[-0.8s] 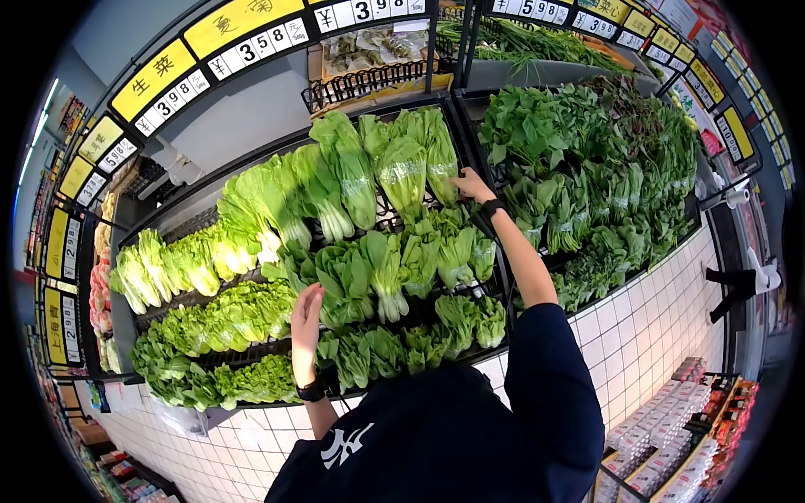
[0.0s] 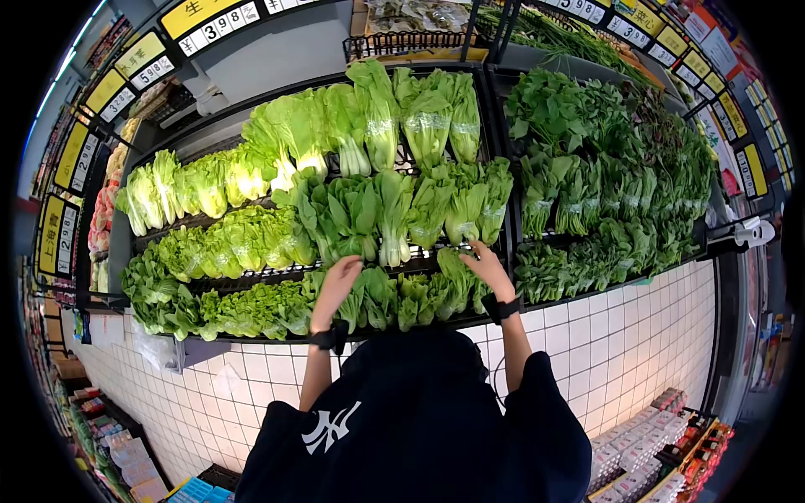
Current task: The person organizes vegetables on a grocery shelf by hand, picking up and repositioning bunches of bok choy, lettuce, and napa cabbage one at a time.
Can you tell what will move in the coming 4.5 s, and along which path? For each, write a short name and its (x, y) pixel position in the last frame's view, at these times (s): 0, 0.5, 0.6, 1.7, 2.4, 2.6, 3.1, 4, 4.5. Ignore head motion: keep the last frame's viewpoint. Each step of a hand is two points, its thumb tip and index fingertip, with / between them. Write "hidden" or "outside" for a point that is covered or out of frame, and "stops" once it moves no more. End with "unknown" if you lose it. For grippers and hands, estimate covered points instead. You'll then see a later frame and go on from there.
left hand: (360, 263)/(358, 255) (408, 238)/(382, 232) (408, 237)/(381, 232) (404, 233)/(386, 233) (396, 235)/(383, 226) (399, 236)/(388, 227) (399, 232)/(387, 226) (333, 296)/(323, 282) (350, 320)/(343, 306)
right hand: (462, 253)/(472, 240) (467, 267)/(472, 257) (469, 266)/(472, 256) (408, 226)/(444, 212) (412, 224)/(446, 209) (418, 224)/(448, 209) (415, 224)/(446, 211) (468, 273)/(478, 257) (462, 287)/(471, 273)

